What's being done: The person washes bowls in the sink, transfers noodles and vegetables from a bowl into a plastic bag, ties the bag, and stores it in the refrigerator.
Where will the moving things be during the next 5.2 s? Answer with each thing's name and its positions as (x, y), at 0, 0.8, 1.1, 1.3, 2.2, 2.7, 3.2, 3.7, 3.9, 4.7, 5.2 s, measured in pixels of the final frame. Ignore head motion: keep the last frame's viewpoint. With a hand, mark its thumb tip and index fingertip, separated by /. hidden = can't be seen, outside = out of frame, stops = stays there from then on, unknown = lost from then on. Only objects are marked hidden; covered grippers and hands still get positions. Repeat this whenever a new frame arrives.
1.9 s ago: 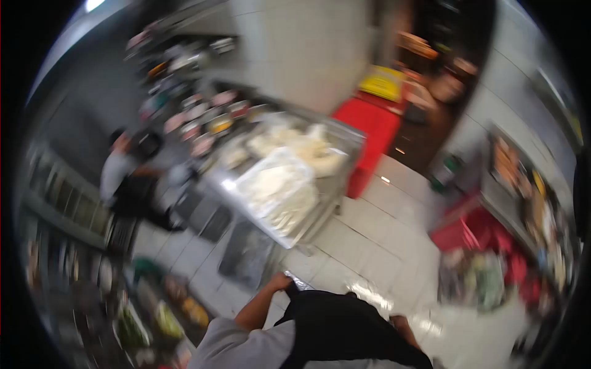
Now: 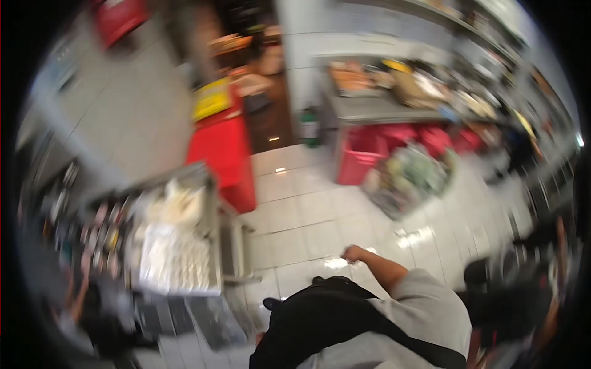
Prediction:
left hand: (272, 327)/(265, 332) (296, 266)/(290, 268) (315, 252)/(308, 253) (326, 240)/(321, 240) (408, 200)/(400, 201) (376, 224)/(369, 225) (428, 203)/(424, 204) (466, 195)/(459, 199) (460, 193)/(452, 193) (456, 196)/(449, 197) (451, 198)/(445, 197)
right hand: (344, 259)/(344, 257) (503, 158)/(505, 156) (422, 196)/(420, 195) (395, 243)/(394, 236) (438, 273)/(434, 275) (476, 196)/(474, 196) (476, 238)/(475, 239) (465, 268)/(462, 269) (479, 252)/(477, 252) (486, 241)/(484, 243) (489, 236)/(487, 237)

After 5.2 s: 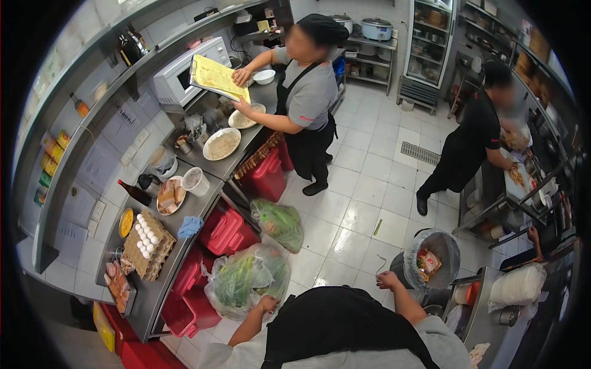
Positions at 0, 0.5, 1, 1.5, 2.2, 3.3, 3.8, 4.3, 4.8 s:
left hand: (281, 301)/(276, 302) (288, 298)/(289, 295) (305, 269)/(302, 268) (336, 202)/(331, 205) (356, 173)/(353, 175) (385, 111)/(382, 114) (389, 112)/(387, 113) (427, 86)/(425, 89) (483, 79)/(483, 84)
right hand: (377, 275)/(376, 275) (391, 279)/(390, 281) (451, 137)/(452, 129) (402, 247)/(404, 244) (414, 180)/(415, 183) (428, 138)/(428, 141) (459, 38)/(466, 40) (453, 102)/(452, 104) (469, 108)/(470, 112)

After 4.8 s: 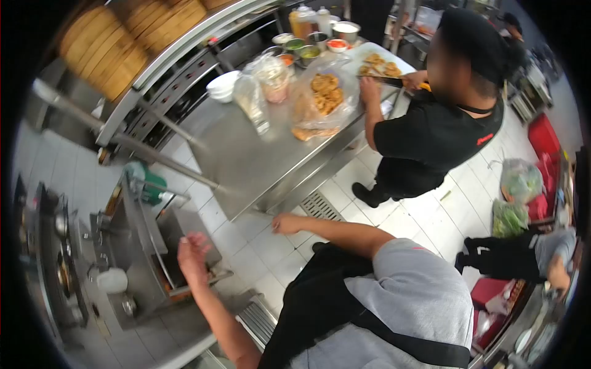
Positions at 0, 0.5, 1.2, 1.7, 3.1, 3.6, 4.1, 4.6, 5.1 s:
left hand: (185, 237)/(194, 232) (152, 141)/(151, 132) (171, 129)/(177, 132) (171, 131)/(176, 138) (176, 128)/(181, 129) (176, 130)/(177, 135) (185, 146)/(184, 134) (162, 202)/(164, 196) (107, 266)/(108, 264)
right hand: (275, 231)/(275, 225) (367, 228)/(370, 231) (305, 313)/(305, 316) (321, 277)/(325, 277) (320, 296)/(320, 301) (321, 297)/(321, 301) (272, 250)/(275, 248) (204, 218)/(206, 217) (155, 189)/(158, 190)

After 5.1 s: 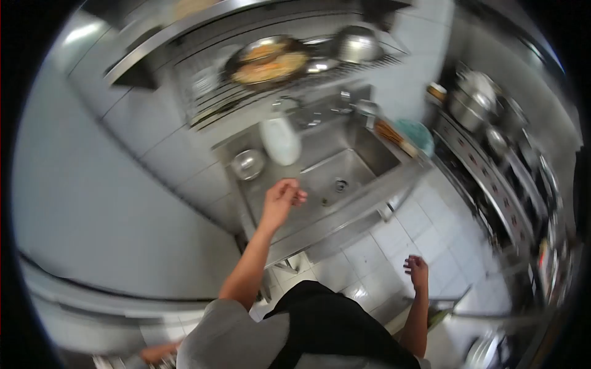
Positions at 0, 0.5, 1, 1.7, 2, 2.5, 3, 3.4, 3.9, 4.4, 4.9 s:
left hand: (296, 185)/(301, 183) (290, 250)/(292, 249) (281, 326)/(286, 332) outside outside outside outside unknown
right hand: (410, 257)/(408, 256) (343, 260)/(342, 261) (300, 291)/(297, 291) outside outside outside outside outside outside outside outside

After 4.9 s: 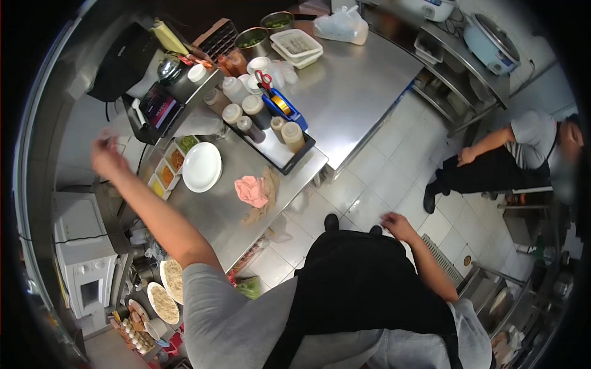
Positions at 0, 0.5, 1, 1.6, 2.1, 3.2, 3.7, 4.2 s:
clear plastic bag: hidden hidden (469, 269) (488, 276) (514, 271) (522, 252) (541, 247) (557, 222)
left hand: (97, 140)/(99, 135) (219, 237)/(238, 233) (453, 280)/(452, 279) (485, 286)/(481, 284) (514, 270)/(513, 271) (529, 240)/(529, 237) (543, 238)/(542, 235) (559, 212)/(558, 212)
right hand: (383, 221)/(383, 218) (368, 208)/(359, 208) (494, 265)/(492, 245) (485, 284)/(489, 278) (511, 282)/(515, 279) (519, 266)/(520, 266) (540, 261)/(540, 258) unknown

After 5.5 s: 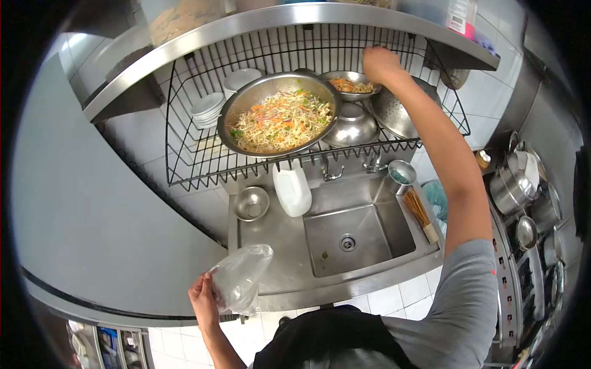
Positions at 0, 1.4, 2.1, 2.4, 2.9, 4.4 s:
clear plastic bag: (240, 277) (189, 279) (245, 288) (247, 287) (250, 289) (264, 295)
large steel colander of sprouts and vegetables: (279, 115) (299, 312) (300, 307) (305, 307) (312, 309) (331, 308)
left hand: (208, 273)/(217, 273) (200, 294)/(201, 281) (241, 313)/(238, 313) (245, 309)/(244, 314) (254, 315)/(251, 320) (271, 323)/(268, 324)
right hand: (369, 64)/(370, 59) (265, 270)/(234, 244) (281, 273)/(269, 266) (284, 272)/(272, 266) (294, 276)/(283, 270) (318, 270)/(303, 268)

